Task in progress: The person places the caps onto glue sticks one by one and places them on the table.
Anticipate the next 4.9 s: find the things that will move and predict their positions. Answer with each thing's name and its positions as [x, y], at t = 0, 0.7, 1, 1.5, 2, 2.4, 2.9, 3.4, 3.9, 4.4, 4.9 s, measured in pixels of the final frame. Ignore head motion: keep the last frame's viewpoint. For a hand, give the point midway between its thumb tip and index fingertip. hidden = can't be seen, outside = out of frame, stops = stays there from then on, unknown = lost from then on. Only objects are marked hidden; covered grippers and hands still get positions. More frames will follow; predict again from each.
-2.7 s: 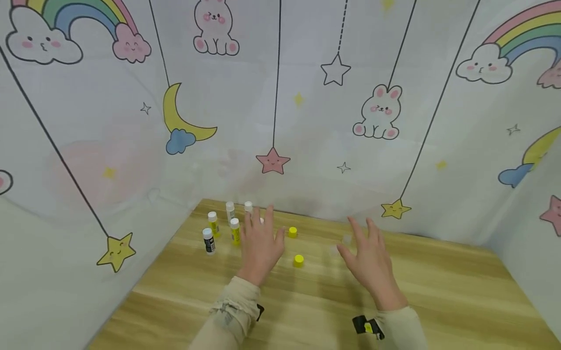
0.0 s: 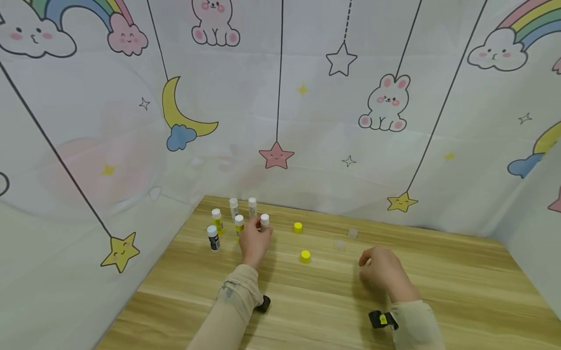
white glue stick: [265, 223] [269, 223] [269, 222] [272, 218] [279, 217] [289, 222] [295, 227] [298, 231] [304, 236] [309, 240] [312, 244]
clear plastic cap: hidden hidden hidden [366, 264] [365, 258] [365, 259] [365, 255] [364, 248] [365, 244] [364, 242] [359, 242]
left hand: [264, 222] [268, 223] [269, 221] [272, 218] [277, 217] [286, 221] [292, 227] [294, 231] [299, 234] [304, 239] [306, 241]
right hand: [357, 267] [355, 265] [353, 264] [357, 259] [354, 254] [354, 254] [352, 252] [351, 246] [352, 241] stops

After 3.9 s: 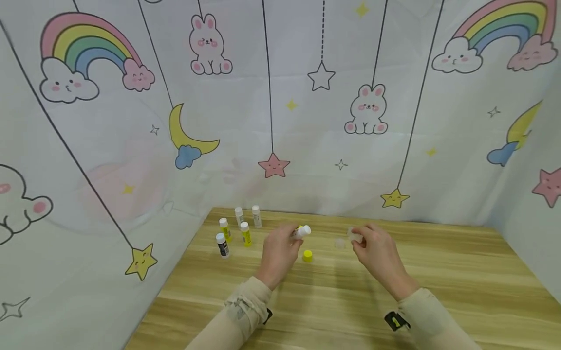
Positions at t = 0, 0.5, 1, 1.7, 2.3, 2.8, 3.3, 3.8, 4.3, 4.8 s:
white glue stick: [300, 233] [304, 236] [306, 239] [311, 241] [313, 242] [315, 242] stops
clear plastic cap: [356, 237] [354, 235] [349, 236] [346, 235] [341, 236] [338, 236] [334, 237] stops
left hand: [297, 233] [301, 237] [303, 239] [308, 242] [310, 243] stops
right hand: [345, 236] [345, 234] [341, 236] [339, 234] [334, 234] [330, 235] stops

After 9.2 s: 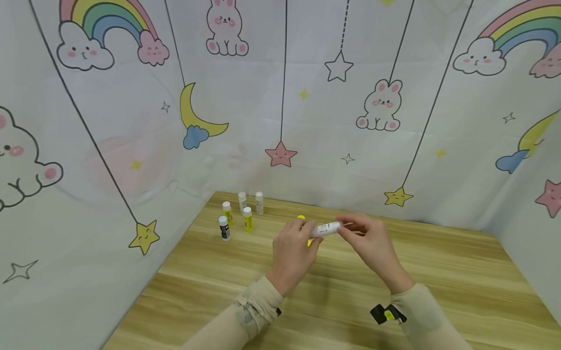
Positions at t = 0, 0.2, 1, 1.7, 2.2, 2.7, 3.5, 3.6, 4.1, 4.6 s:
white glue stick: [323, 230] [324, 232] [344, 232] [361, 240] [380, 246] [395, 253] [415, 259] [418, 259] [432, 262] [442, 267]
clear plastic cap: [337, 227] [339, 228] [360, 228] [376, 235] [395, 240] [410, 246] [430, 251] [433, 251] [446, 253] [457, 258]
left hand: [315, 232] [314, 232] [303, 229] [287, 225] [276, 222] [269, 220] [253, 215] [250, 216] [239, 214] [234, 214]
right hand: [331, 223] [332, 223] [353, 224] [369, 230] [385, 235] [398, 241] [417, 248] [420, 248] [432, 251] [440, 254]

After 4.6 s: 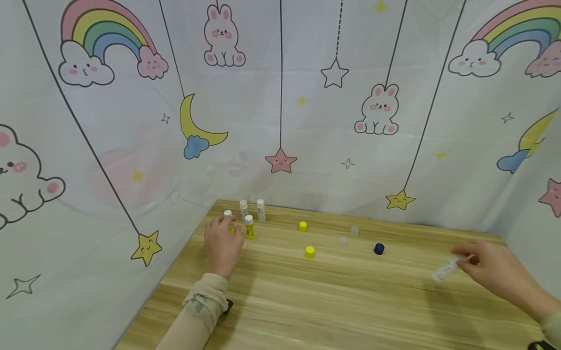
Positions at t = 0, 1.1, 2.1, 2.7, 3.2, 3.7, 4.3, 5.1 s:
white glue stick: [446, 270] [480, 287] [498, 293] [501, 302] [501, 303] [500, 302] [507, 299] [507, 299]
clear plastic cap: [461, 261] [492, 277] [510, 284] [513, 292] [513, 291] [511, 289] hidden hidden
left hand: [235, 222] [228, 223] [224, 228] [225, 232] [226, 232] [226, 231] [231, 229] [235, 226]
right hand: [444, 257] [475, 273] [494, 282] [494, 289] [494, 288] [492, 287] [478, 268] [441, 252]

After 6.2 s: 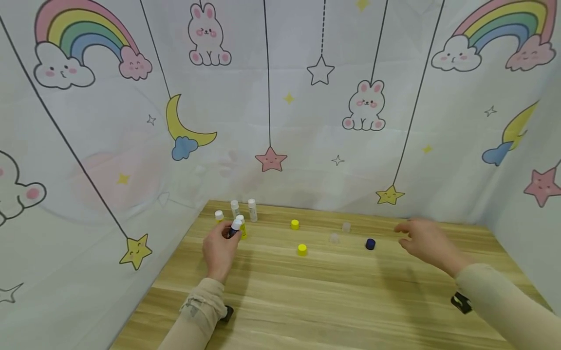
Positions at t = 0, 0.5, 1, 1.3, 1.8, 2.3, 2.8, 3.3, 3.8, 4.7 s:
dark blue glue stick: [233, 230] [238, 230] [240, 229] [241, 229] [244, 230] [245, 230] [247, 230] [248, 231] [251, 231] [258, 231]
left hand: [235, 226] [240, 225] [241, 225] [242, 226] [245, 226] [246, 227] [249, 226] [251, 227] [254, 228] [261, 227]
right hand: [389, 236] [383, 236] [374, 238] [372, 239] [366, 238] [361, 237] [360, 240] stops

